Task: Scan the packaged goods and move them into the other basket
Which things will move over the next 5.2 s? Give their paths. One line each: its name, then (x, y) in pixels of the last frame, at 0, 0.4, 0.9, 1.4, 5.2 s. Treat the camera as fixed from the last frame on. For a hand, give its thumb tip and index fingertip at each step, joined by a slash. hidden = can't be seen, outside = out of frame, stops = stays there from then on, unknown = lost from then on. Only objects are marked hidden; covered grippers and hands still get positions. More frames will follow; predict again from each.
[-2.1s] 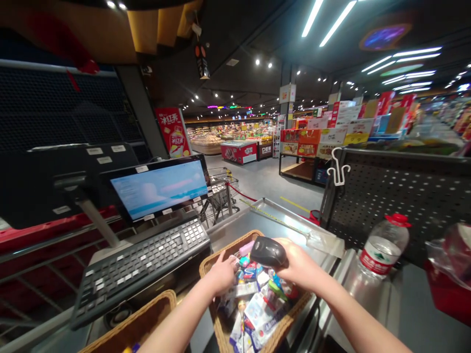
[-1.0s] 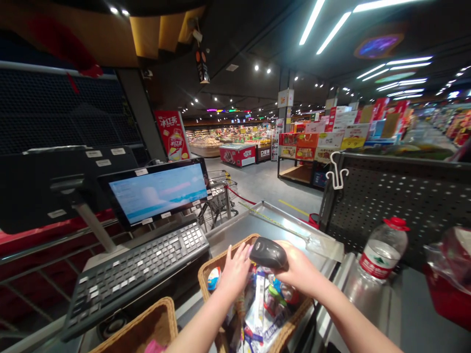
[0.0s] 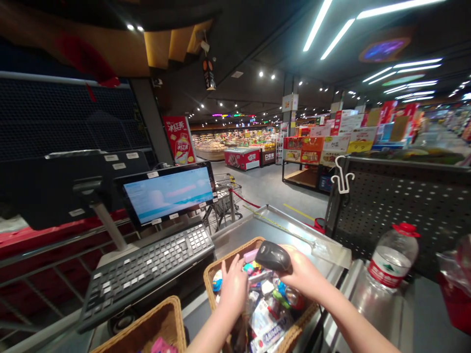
black barcode scanner: (274, 258) (262, 258) (232, 277) (189, 311) (260, 258)
white candy stick with purple ends: (258, 276) (228, 259) (184, 267) (136, 299) hidden
left hand: (248, 281)/(253, 275) (212, 263)/(212, 272) (163, 276)/(164, 290) (105, 315)/(110, 331) (243, 295)/(249, 289)
right hand: (280, 273)/(268, 254) (270, 273)/(257, 253) (244, 293)/(226, 275) (205, 329)/(188, 329) (269, 273)/(255, 259)

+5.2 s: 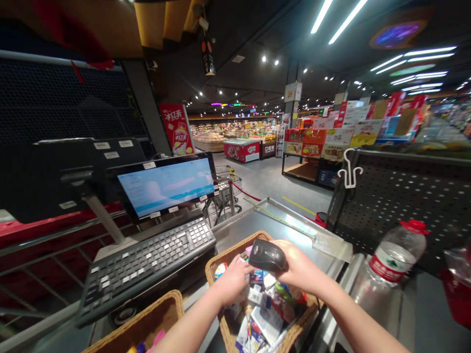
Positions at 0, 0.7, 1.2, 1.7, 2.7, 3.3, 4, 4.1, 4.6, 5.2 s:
black barcode scanner: (267, 256) (249, 250) (214, 253) (169, 278) (151, 325) (205, 290) (257, 250) (258, 248) (262, 244) (248, 254)
white candy stick with purple ends: (255, 277) (217, 252) (181, 246) (141, 267) outside hidden hidden hidden hidden hidden
yellow striped lollipop: hidden hidden hidden hidden hidden hidden hidden hidden (251, 278) (221, 287)
left hand: (247, 290)/(253, 284) (203, 261)/(205, 262) (168, 264)/(164, 269) (122, 291)/(121, 293) outside outside/(179, 340) (256, 298)/(261, 291) (256, 296)/(261, 291) (248, 281)/(248, 266) (211, 288)/(216, 293)
right hand: (277, 272)/(262, 256) (256, 266)/(245, 245) (221, 270)/(212, 256) (176, 295)/(172, 286) (163, 351)/(160, 343) (215, 312)/(212, 309) (266, 266)/(258, 258) (266, 265)/(260, 258) (270, 261)/(262, 253) (255, 271)/(248, 260)

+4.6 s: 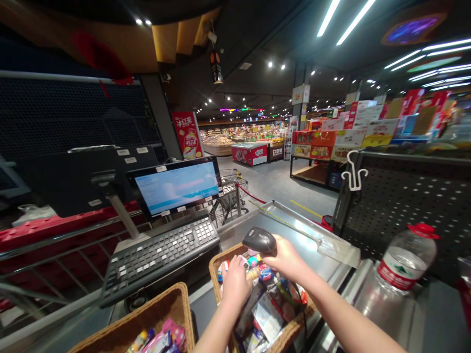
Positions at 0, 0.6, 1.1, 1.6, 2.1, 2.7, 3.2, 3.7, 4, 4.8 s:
black barcode scanner: (260, 241) (245, 248) (228, 254) (221, 263) (214, 276) (179, 301) (158, 320) (171, 314) (219, 277) (271, 247)
yellow striped lollipop: (251, 275) (222, 280) (196, 252) (186, 255) (179, 262) (143, 286) (119, 347) outside hidden hidden
left hand: (248, 277)/(249, 263) (213, 280)/(217, 286) (186, 262)/(190, 265) (178, 265)/(181, 267) (168, 274)/(172, 276) (126, 302)/(135, 301) outside outside (171, 335)/(174, 325) (253, 317)/(272, 289)
right hand: (266, 257)/(259, 249) (251, 264)/(245, 255) (234, 272)/(228, 248) (229, 283)/(219, 258) (222, 294)/(210, 272) (191, 322)/(174, 296) (168, 344)/(153, 320) (181, 336)/(168, 323) (227, 295)/(219, 286) (275, 261)/(266, 248)

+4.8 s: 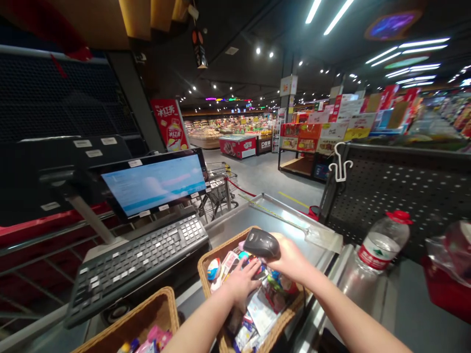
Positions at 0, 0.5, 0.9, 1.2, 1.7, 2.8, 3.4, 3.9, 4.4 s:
black barcode scanner: (262, 244) (263, 243) (250, 247) (244, 250) (226, 252) (188, 274) (163, 300) (126, 342) (148, 333)
small clear box with white and red label: (261, 313) (256, 304) (236, 289) (224, 279) (190, 266) (152, 268) (109, 318) outside outside
left hand: (245, 313)/(263, 283) (247, 311)/(258, 277) (223, 306)/(235, 261) (211, 296)/(218, 262) (177, 283)/(181, 252) (144, 285)/(144, 257) (109, 333)/(103, 297) outside outside/(115, 346)
right hand: (267, 259)/(257, 246) (265, 259)/(259, 246) (255, 263)/(246, 246) (247, 266)/(238, 248) (234, 268)/(224, 247) (197, 293)/(183, 271) (178, 321)/(161, 294) outside outside/(148, 346)

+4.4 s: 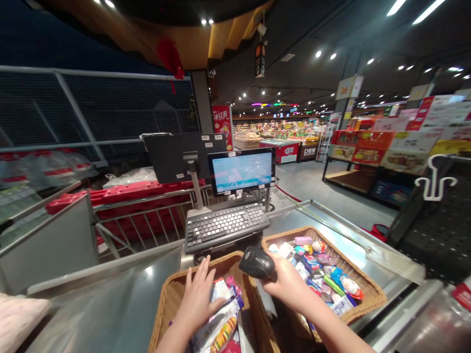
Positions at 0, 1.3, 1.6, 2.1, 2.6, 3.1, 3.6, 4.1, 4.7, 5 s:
black barcode scanner: (258, 263) (356, 228) (355, 230) (337, 227) (311, 225) (274, 224) (267, 234) (262, 246) (242, 275) (238, 286)
yellow candy pack: hidden (314, 237) (307, 243) (289, 228) (267, 213) (244, 214) (237, 222) (229, 231) (217, 290) (212, 315)
left hand: (220, 299)/(217, 272) (314, 240)/(320, 236) (300, 239)/(301, 242) (281, 229)/(280, 228) (257, 218)/(258, 214) (234, 221)/(234, 216) unknown
right hand: (268, 281)/(259, 270) (360, 240)/(351, 229) (360, 241)/(351, 232) (343, 241)/(335, 230) (320, 238)/(309, 222) (282, 236)/(274, 225) (275, 247)/(267, 237) (272, 260)/(264, 251) (253, 291)/(247, 286) (250, 301)/(242, 294)

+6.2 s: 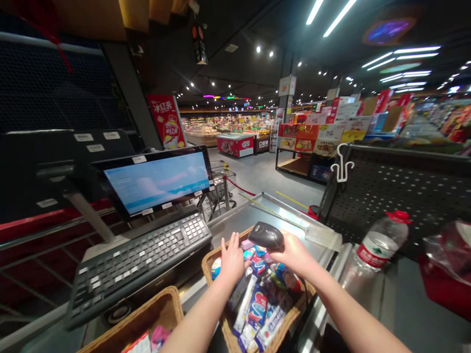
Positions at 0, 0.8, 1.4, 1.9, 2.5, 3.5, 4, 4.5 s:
black barcode scanner: (266, 237) (270, 232) (273, 235) (266, 238) (254, 247) (213, 274) (201, 286) (183, 309)
green, pink and teal candy tube: (249, 254) (251, 251) (248, 253) (241, 256) (223, 255) (171, 262) (156, 268) (138, 306)
left hand: (251, 260)/(243, 253) (248, 255)/(247, 246) (241, 258)/(241, 256) (231, 262)/(231, 261) (212, 264)/(211, 264) (149, 278)/(154, 266) (133, 286)/(138, 272) (110, 333)/(117, 317)
right hand: (272, 252)/(267, 246) (276, 246)/(272, 242) (279, 249)/(272, 240) (272, 255)/(264, 245) (259, 261)/(251, 250) (224, 293)/(212, 278) (214, 305)/(198, 286) (200, 332)/(181, 305)

